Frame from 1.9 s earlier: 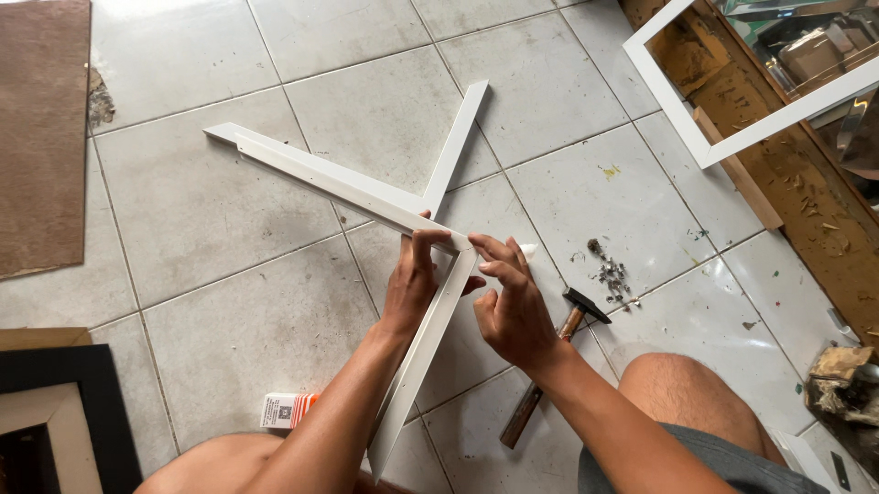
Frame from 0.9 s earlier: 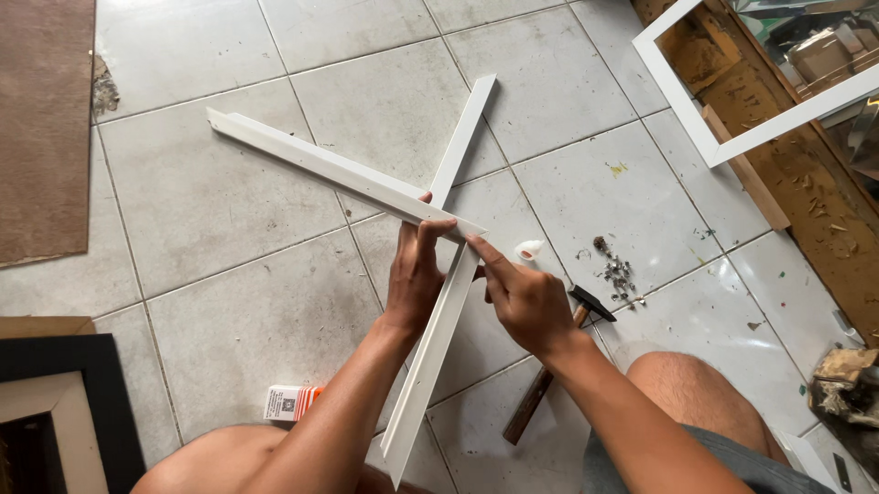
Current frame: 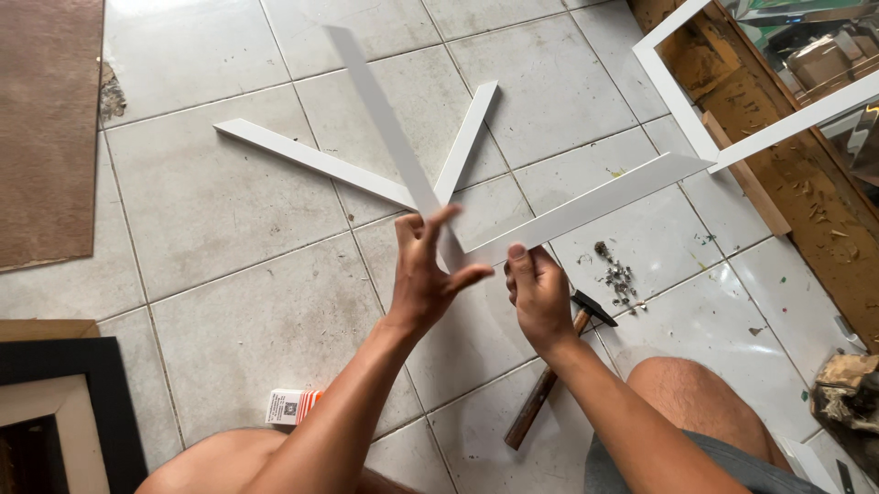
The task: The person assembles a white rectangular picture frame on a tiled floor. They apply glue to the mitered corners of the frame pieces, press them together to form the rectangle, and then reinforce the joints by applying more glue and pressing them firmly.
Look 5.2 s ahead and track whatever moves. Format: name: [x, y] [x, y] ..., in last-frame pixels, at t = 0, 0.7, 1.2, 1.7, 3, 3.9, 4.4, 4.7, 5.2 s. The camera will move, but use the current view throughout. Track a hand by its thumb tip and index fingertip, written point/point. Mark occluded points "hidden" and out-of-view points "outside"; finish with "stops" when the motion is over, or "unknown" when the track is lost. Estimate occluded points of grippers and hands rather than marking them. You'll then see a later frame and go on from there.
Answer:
white L-shaped frame half: [423, 195] [442, 219] [441, 245] [424, 266] [460, 183] [466, 140] stops
white L-shaped frame half: [378, 185] [378, 185] [378, 185] [366, 214] [308, 267] [284, 233] [289, 226] stops
left hand: [500, 282]/[458, 216] [441, 225]/[436, 209] [427, 245]/[414, 207] [446, 261]/[420, 254] [450, 289]/[445, 253] [454, 314]/[438, 291] stops
right hand: [520, 251]/[510, 284] [525, 240]/[510, 263] [519, 253]/[491, 262] [508, 260]/[488, 273] [472, 270]/[449, 270] [476, 278]/[483, 260] [473, 277]/[476, 288] [480, 278]/[487, 290] [474, 276]/[489, 294]

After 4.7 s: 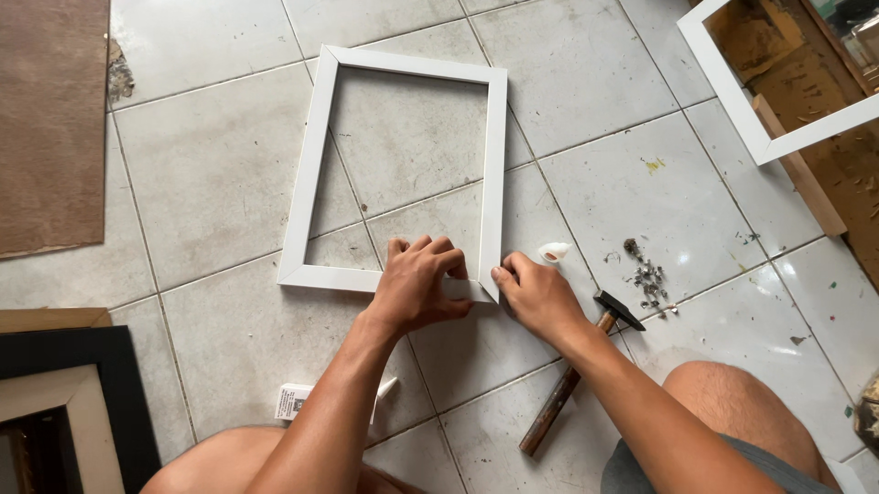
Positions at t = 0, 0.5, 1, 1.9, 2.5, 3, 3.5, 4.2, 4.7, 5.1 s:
white L-shaped frame half: [496, 130] [492, 130] [492, 131] [491, 131] [491, 132] [476, 122] [424, 107] stops
white L-shaped frame half: [298, 220] [299, 219] [298, 221] [297, 222] [296, 224] [288, 233] [266, 255] stops
small white glue bottle: [552, 252] [552, 252] [552, 252] [552, 252] [552, 252] [552, 252] [541, 252] [515, 286] stops
left hand: [471, 314]/[457, 290] [475, 313]/[458, 289] [471, 312]/[465, 292] [477, 312]/[461, 288] [480, 318]/[498, 270] [478, 312]/[495, 263] [472, 291]/[473, 242] [465, 290]/[469, 246] stops
right hand: [498, 276]/[505, 288] [492, 275]/[507, 293] [491, 272]/[507, 293] [491, 274]/[507, 293] [488, 298]/[499, 308] [529, 309]/[546, 323] [526, 258]/[527, 247] [509, 302]/[517, 295] stops

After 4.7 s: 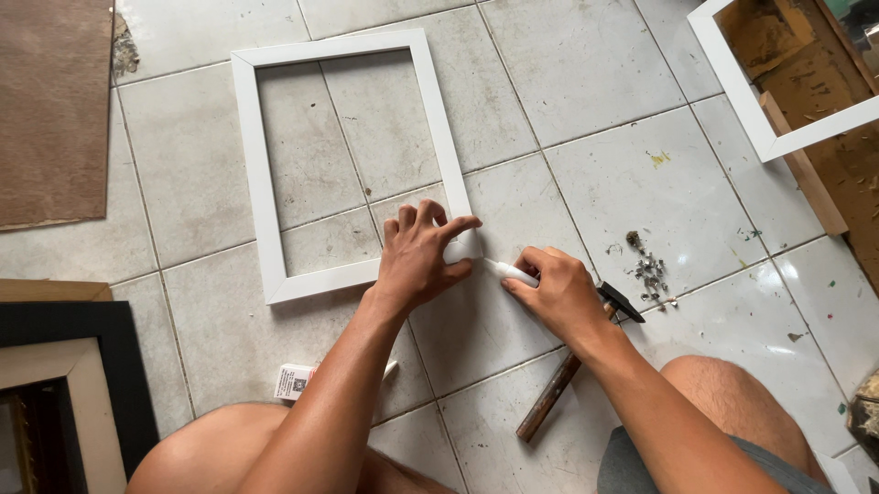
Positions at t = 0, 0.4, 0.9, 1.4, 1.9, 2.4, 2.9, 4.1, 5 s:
small white glue bottle: [516, 274] [515, 274] [515, 273] [515, 273] [519, 271] [582, 223] stops
left hand: [468, 274]/[474, 231] [468, 274]/[474, 231] [467, 274]/[475, 232] [468, 274]/[474, 232] [470, 276]/[475, 231] [470, 277]/[475, 230] [472, 274]/[477, 230] [465, 277]/[474, 235] [467, 273]/[475, 252]
right hand: [506, 290]/[521, 286] [508, 290]/[520, 284] [507, 289]/[519, 285] [506, 289]/[520, 286] [508, 287]/[524, 282] [575, 239]/[588, 224] [480, 273]/[504, 250] [520, 262]/[505, 275] [501, 243]/[498, 269]

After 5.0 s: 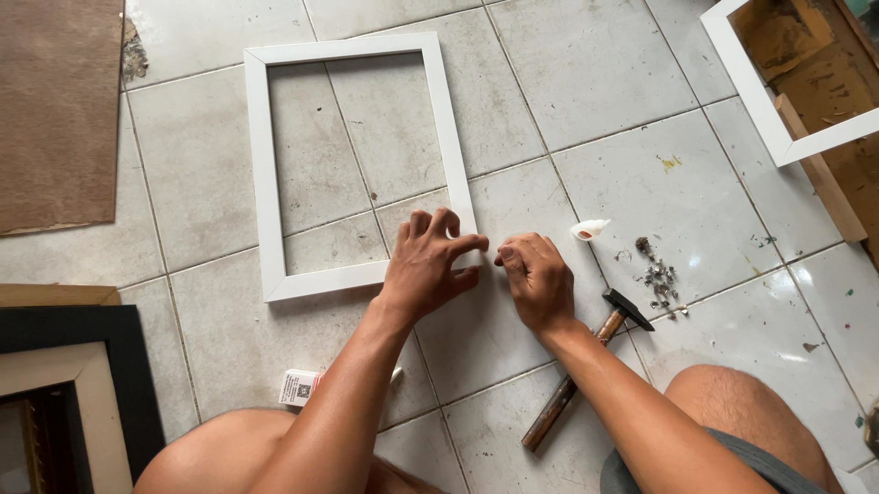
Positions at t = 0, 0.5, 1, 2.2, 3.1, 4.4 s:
white L-shaped frame half: [439, 93] [440, 94] [440, 95] [518, 145] [476, 256] [351, 235]
white L-shaped frame half: [269, 229] [268, 230] [268, 232] [304, 89] [336, 40] [472, 71]
left hand: [472, 279]/[481, 258] [487, 273]/[484, 276] [429, 289]/[437, 256] [422, 258]/[430, 221] [423, 216]/[407, 194] [460, 276]/[460, 242]
right hand: [507, 250]/[503, 275] [507, 250]/[503, 265] [489, 259]/[492, 257] [487, 260]/[496, 255] [411, 294]/[432, 273] [519, 221]/[528, 198]

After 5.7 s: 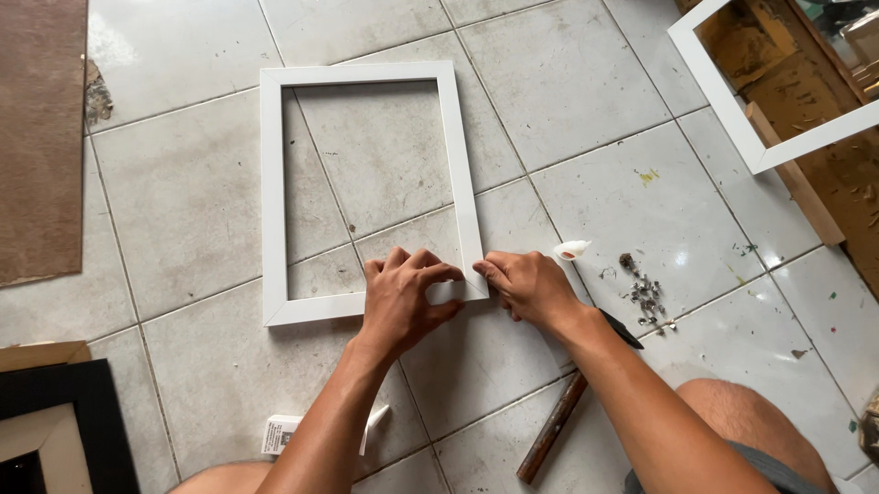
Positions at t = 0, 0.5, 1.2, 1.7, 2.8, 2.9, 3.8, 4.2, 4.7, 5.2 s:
white L-shaped frame half: [275, 254] [271, 254] [272, 255] [271, 255] [255, 264] [254, 264] [243, 258] stops
white L-shaped frame half: [452, 123] [450, 126] [449, 126] [449, 126] [426, 120] [426, 120] [418, 113] stops
small white glue bottle: [570, 250] [570, 250] [570, 250] [570, 250] [569, 249] [557, 250] [500, 299] stops
left hand: [457, 313]/[460, 288] [459, 310]/[446, 291] [460, 310]/[459, 289] [472, 312]/[458, 277] [451, 308]/[472, 263] [452, 307]/[472, 263] [440, 303]/[458, 259] stops
right hand: [481, 266]/[496, 299] [475, 272]/[492, 299] [476, 264]/[494, 296] [474, 271]/[495, 292] [561, 262]/[566, 250] [546, 257]/[548, 251] [498, 313]/[504, 308] stops

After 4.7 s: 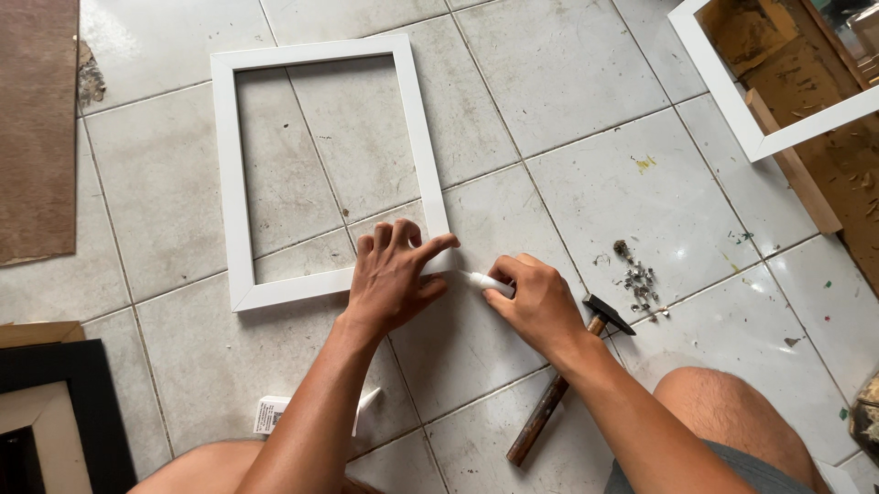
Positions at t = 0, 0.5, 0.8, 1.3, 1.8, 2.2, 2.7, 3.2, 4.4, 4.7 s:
white L-shaped frame half: [238, 240] [238, 240] [236, 240] [236, 238] [235, 238] [226, 252] stops
white L-shaped frame half: [411, 96] [410, 96] [409, 96] [412, 98] [411, 100] [389, 98] [385, 99] [385, 99] [393, 105] [393, 105]
small white glue bottle: [492, 285] [491, 284] [491, 283] [524, 232] stops
left hand: [435, 289]/[454, 245] [435, 288]/[454, 244] [434, 289]/[454, 243] [433, 290]/[455, 246] [436, 291]/[455, 248] [433, 285]/[449, 239] [428, 284]/[446, 241] [431, 283]/[447, 242] [433, 270]/[430, 258] [397, 300]/[384, 271]
right hand: [487, 298]/[495, 294] [487, 298]/[495, 294] [487, 298]/[495, 294] [522, 246]/[536, 233] [465, 280]/[466, 268] [477, 283]/[479, 264] [488, 265]/[480, 296] [492, 265]/[483, 286] [488, 267]/[478, 288] [483, 268]/[474, 290]

